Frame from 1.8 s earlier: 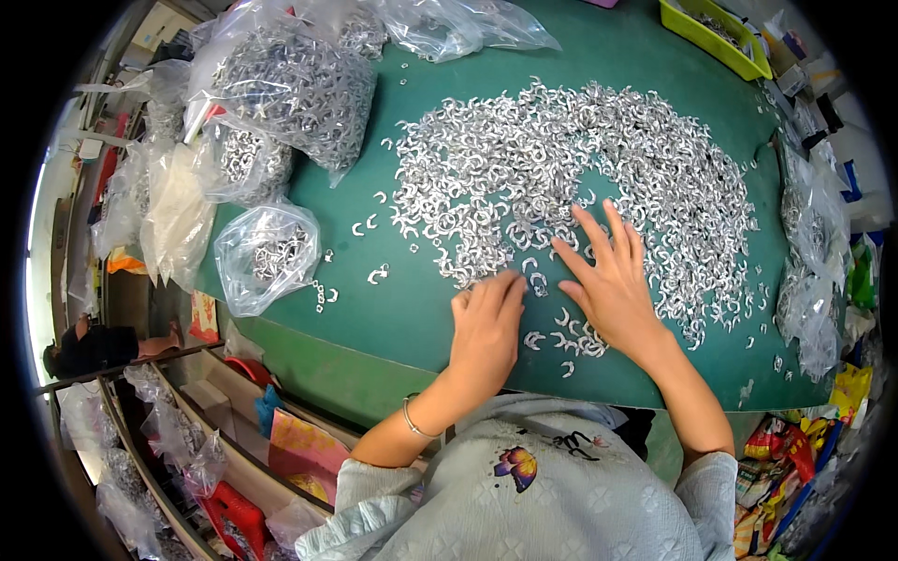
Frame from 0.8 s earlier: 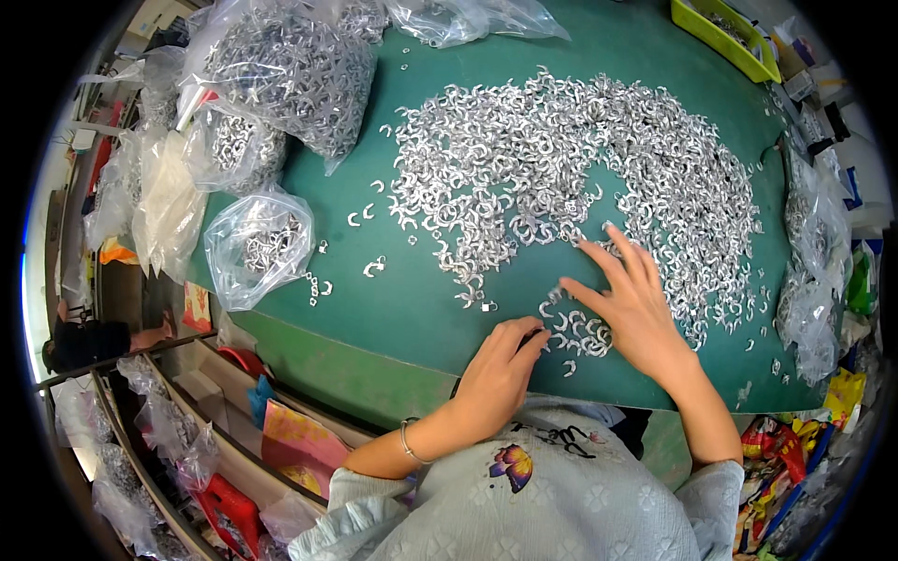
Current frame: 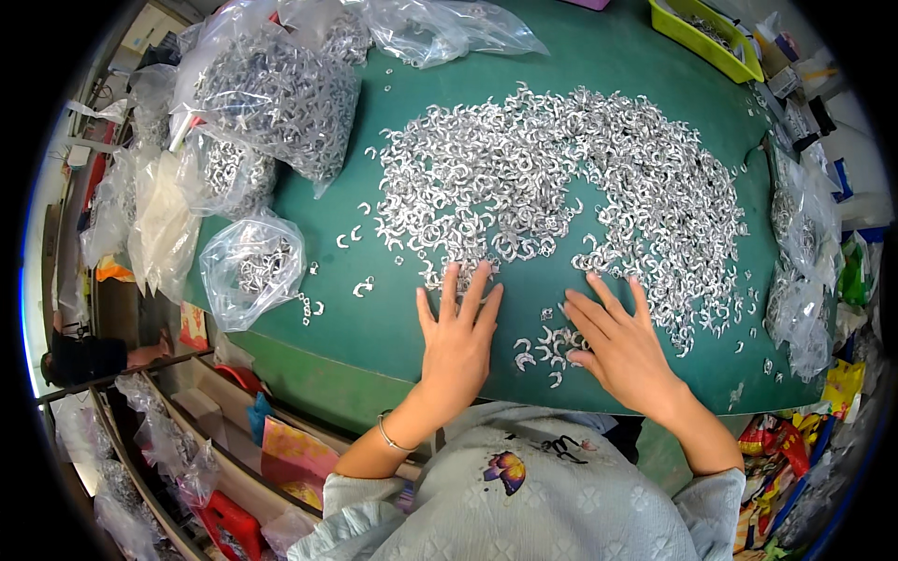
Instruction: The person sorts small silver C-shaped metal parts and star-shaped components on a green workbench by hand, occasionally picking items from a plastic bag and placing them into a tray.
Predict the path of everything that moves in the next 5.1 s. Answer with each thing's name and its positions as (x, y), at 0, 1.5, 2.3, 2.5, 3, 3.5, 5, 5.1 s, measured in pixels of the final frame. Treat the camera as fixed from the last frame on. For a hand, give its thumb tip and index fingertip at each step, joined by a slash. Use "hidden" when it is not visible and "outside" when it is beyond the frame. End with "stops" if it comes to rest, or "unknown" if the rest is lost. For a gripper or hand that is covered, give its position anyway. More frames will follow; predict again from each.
bunch of silver C-shaped metal parts: (551, 349) (551, 349) (551, 349) (551, 349) (578, 355) (553, 352) (535, 362) (533, 369)
left hand: (481, 325)/(497, 287) (520, 342)/(542, 310) (512, 310)/(526, 287) (533, 355)/(551, 332) (550, 356)/(574, 332) (529, 403)/(550, 380) (542, 378)/(585, 397) (541, 374)/(587, 396)
right hand: (571, 349)/(570, 293) (596, 351)/(598, 303) (601, 354)/(623, 296) (590, 365)/(607, 308) (597, 354)/(610, 302) (567, 383)/(579, 316) (539, 397)/(507, 353) (536, 398)/(504, 360)

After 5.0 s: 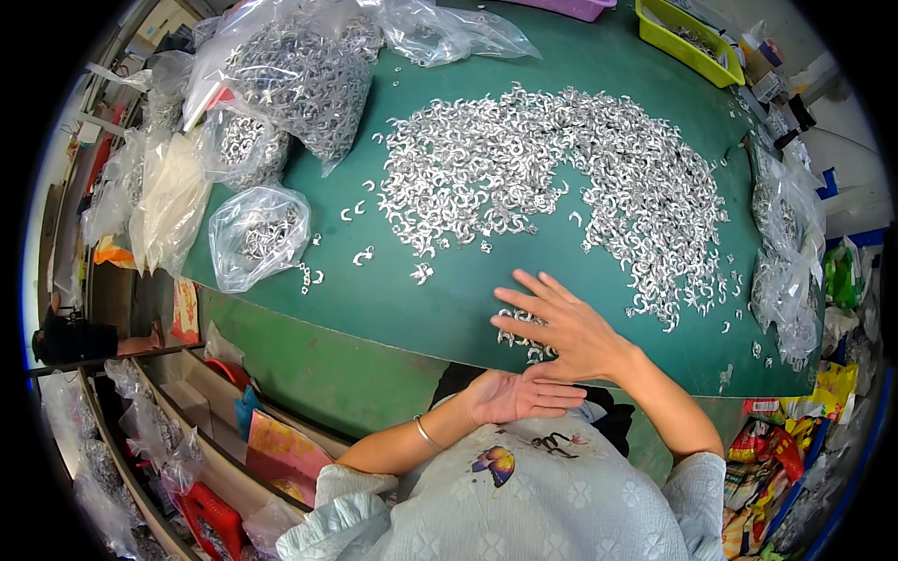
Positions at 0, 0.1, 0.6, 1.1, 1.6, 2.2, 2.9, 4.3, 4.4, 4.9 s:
bunch of silver C-shaped metal parts: (523, 331) (522, 339) (479, 368) (445, 390) (211, 152) hidden hidden hidden hidden hidden
left hand: (532, 356)/(574, 378) (530, 352)/(576, 376) (540, 355)/(571, 371) (446, 366)/(464, 366) (187, 154)/(196, 142) (586, 247)/(624, 227) (540, 312)/(569, 291) (529, 320)/(551, 302) (563, 319)/(591, 291) (571, 354)/(593, 324)
right hand: (528, 371)/(497, 324) (525, 373)/(494, 332) (523, 437)/(505, 405) (555, 368)/(543, 363) (571, 354)/(562, 351) (598, 311)/(640, 270) (602, 332)/(606, 307) (604, 357)/(618, 318) (603, 344)/(622, 302) (605, 368)/(630, 320)

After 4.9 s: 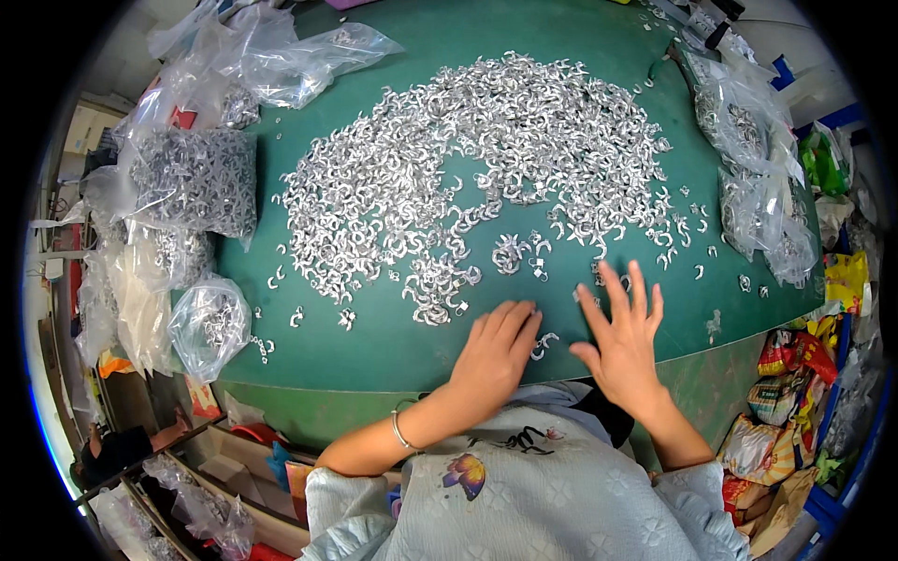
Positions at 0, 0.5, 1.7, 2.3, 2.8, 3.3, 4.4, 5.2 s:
left hand: (526, 349)/(538, 313) (529, 357)/(541, 338) (550, 367)/(579, 337) (535, 363)/(551, 341) (520, 359)/(534, 337) (530, 371)/(550, 349) (553, 362)/(586, 330) (545, 375)/(561, 351)
right hand: (570, 352)/(581, 296) (599, 350)/(610, 295) (607, 339)/(616, 301) (573, 378)/(582, 335) (580, 372)/(608, 319) (627, 321)/(645, 279) (592, 355)/(613, 299) (559, 377)/(560, 337)

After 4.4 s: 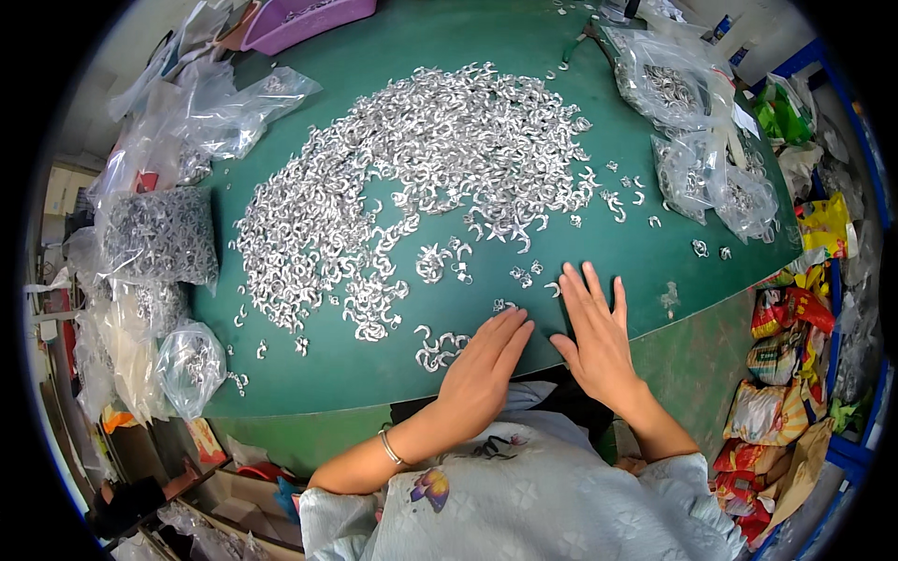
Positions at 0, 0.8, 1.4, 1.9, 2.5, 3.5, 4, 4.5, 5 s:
cluster of small square silver parts: (526, 275) (526, 275) (560, 327) (587, 305) (624, 273) (640, 260) stops
left hand: (502, 362)/(527, 326) (498, 376)/(506, 350) (479, 362)/(489, 342) (474, 361)/(484, 339) (581, 338)/(604, 297) (559, 293)/(604, 263) (547, 289)/(585, 245) (554, 308)/(591, 275) (561, 308)/(592, 269)
right hand: (545, 350)/(557, 290) (514, 377)/(507, 337) (568, 332)/(555, 311) (580, 301)/(583, 262) (610, 259)/(629, 217) (621, 249)/(632, 213) (599, 257)/(609, 221) (638, 227)/(641, 191) (617, 231)/(609, 192)

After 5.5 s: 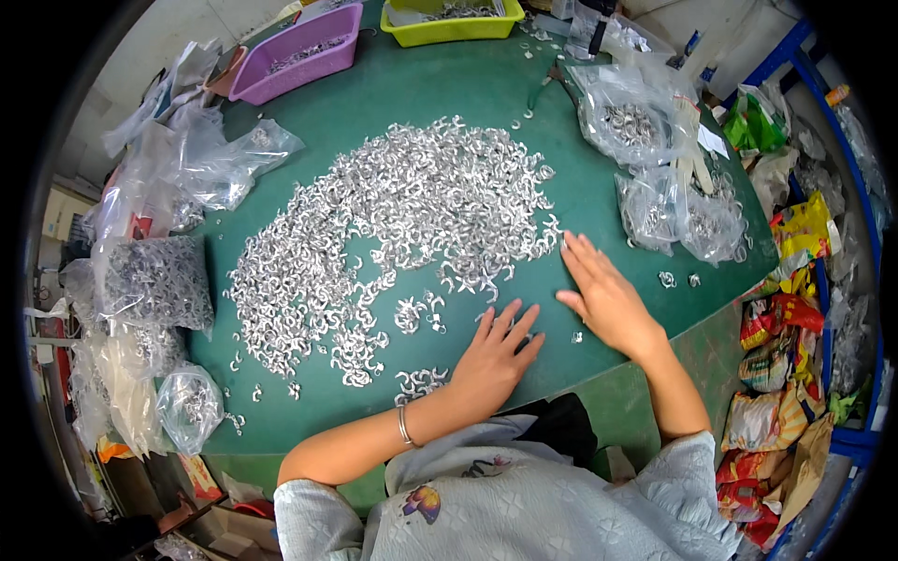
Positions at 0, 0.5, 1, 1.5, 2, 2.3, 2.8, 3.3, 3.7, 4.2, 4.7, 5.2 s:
left hand: (514, 359)/(530, 333) (472, 366)/(487, 344) (458, 390)/(464, 370) (452, 394)/(458, 375) (505, 316)/(519, 283) (480, 335)/(492, 301) (473, 336)/(489, 299) (486, 329)/(505, 292) (498, 312)/(525, 282) (503, 308)/(520, 274) (475, 327)/(495, 301) (455, 378)/(473, 354)
right hand: (560, 299)/(567, 252) (556, 300)/(550, 260) (540, 347)/(536, 303) (542, 321)/(534, 285) (552, 289)/(548, 258) (548, 320)/(547, 279) (529, 296)/(527, 260) (562, 320)/(556, 287) (561, 330)/(558, 293) (537, 336)/(532, 294) (561, 358)/(551, 318) (522, 314)/(529, 265)

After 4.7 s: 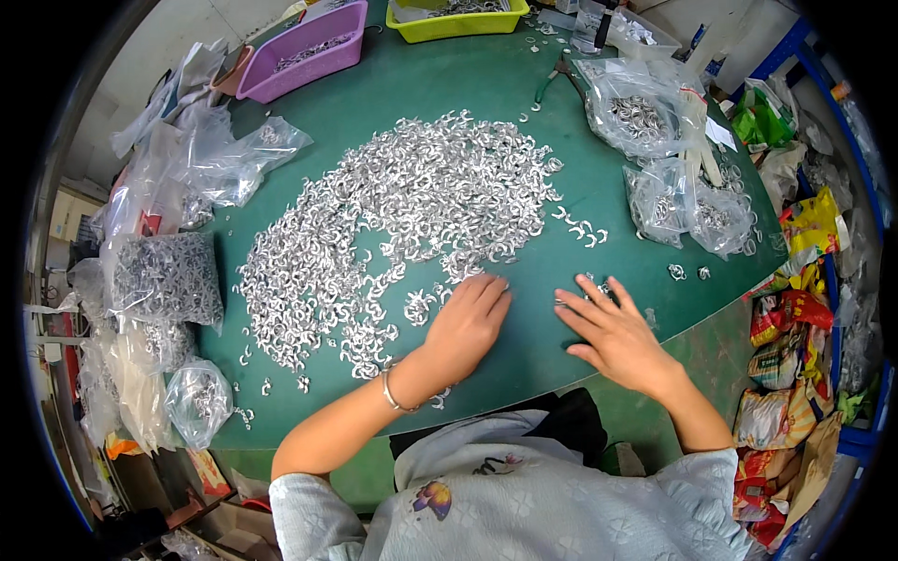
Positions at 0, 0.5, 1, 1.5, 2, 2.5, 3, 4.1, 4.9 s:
bunch of silver C-shaped metal parts: hidden hidden hidden (438, 376) (458, 372) (442, 377) (434, 390) hidden (337, 459)
left hand: (487, 320)/(507, 293) (466, 370)/(485, 346) (460, 343)/(468, 312) (436, 421)/(427, 394) (454, 405)/(446, 369) (422, 303)/(434, 283) (438, 419)/(475, 426) (458, 390)/(479, 395) (316, 429)/(327, 443)
right hand: (573, 351)/(564, 311) (535, 306)/(542, 258) (513, 344)/(521, 289) (486, 369)/(481, 314) (472, 392)/(461, 340) (469, 380)/(459, 343) (451, 417)/(407, 376) (466, 463)/(438, 454) (448, 401)/(438, 397)

